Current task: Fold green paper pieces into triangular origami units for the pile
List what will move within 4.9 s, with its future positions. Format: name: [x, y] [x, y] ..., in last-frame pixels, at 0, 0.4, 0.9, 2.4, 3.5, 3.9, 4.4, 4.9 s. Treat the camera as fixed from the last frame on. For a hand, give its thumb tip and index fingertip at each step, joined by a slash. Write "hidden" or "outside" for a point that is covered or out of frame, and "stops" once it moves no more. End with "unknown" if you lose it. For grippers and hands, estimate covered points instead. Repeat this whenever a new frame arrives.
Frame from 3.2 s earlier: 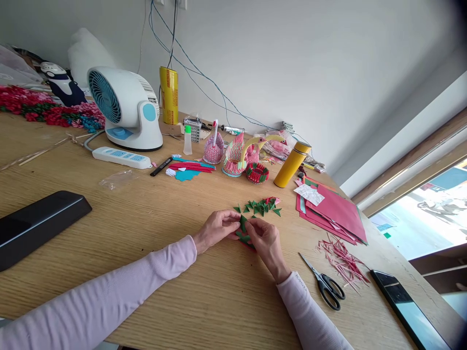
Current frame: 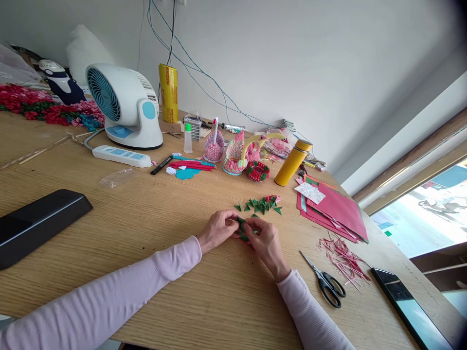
left hand: [240, 226]/[245, 222] [242, 223]/[244, 225] [243, 223]/[248, 224] [240, 227]/[245, 225] [243, 226]/[239, 221] [243, 227]/[244, 225] [245, 221]/[242, 223] [243, 214]/[244, 218]
right hand: [245, 226]/[241, 226] [245, 222]/[243, 222] [245, 226]/[240, 225] [246, 224]/[245, 218] [246, 222]/[245, 219] [248, 224]/[244, 222] [248, 221]/[243, 217] [249, 219]/[244, 217]

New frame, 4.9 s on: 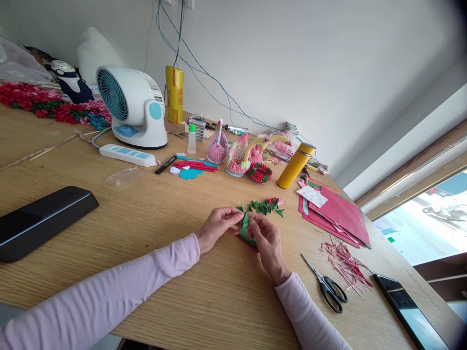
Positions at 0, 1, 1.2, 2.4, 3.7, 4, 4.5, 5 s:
small green folded paper piece: [245, 222] [246, 222] [244, 223] [246, 220] [246, 224] [258, 217] stops
left hand: [245, 215]/[246, 219] [248, 220]/[248, 226] [248, 222]/[249, 225] [249, 228]/[249, 227] [245, 228]/[243, 227] [244, 228]/[242, 228] [243, 227]/[239, 234] [243, 235]/[241, 238]
right hand: [251, 220]/[247, 218] [251, 222]/[246, 217] [250, 222]/[245, 217] [251, 224]/[246, 217] [250, 228]/[247, 231] [247, 229]/[244, 235] [249, 229]/[247, 235] [248, 236]/[247, 241]

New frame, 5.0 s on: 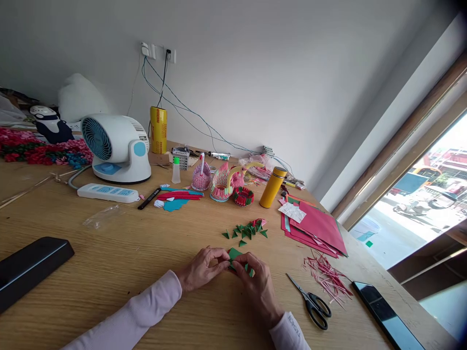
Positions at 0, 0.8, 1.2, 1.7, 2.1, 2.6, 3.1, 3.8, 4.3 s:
left hand: [229, 265]/[229, 267] [231, 278]/[225, 283] [224, 249]/[227, 250] [236, 243]/[233, 229] [241, 232]/[237, 217] [226, 247]/[230, 240] [233, 270]/[233, 253] [233, 270]/[232, 257] [231, 263]/[236, 255]
right hand: [235, 265]/[234, 270] [236, 279]/[240, 290] [258, 255]/[252, 263] [256, 248]/[261, 237] [253, 241]/[251, 236] [240, 270]/[244, 258] [237, 278]/[240, 260] [239, 270]/[242, 262] [241, 265]/[238, 256]

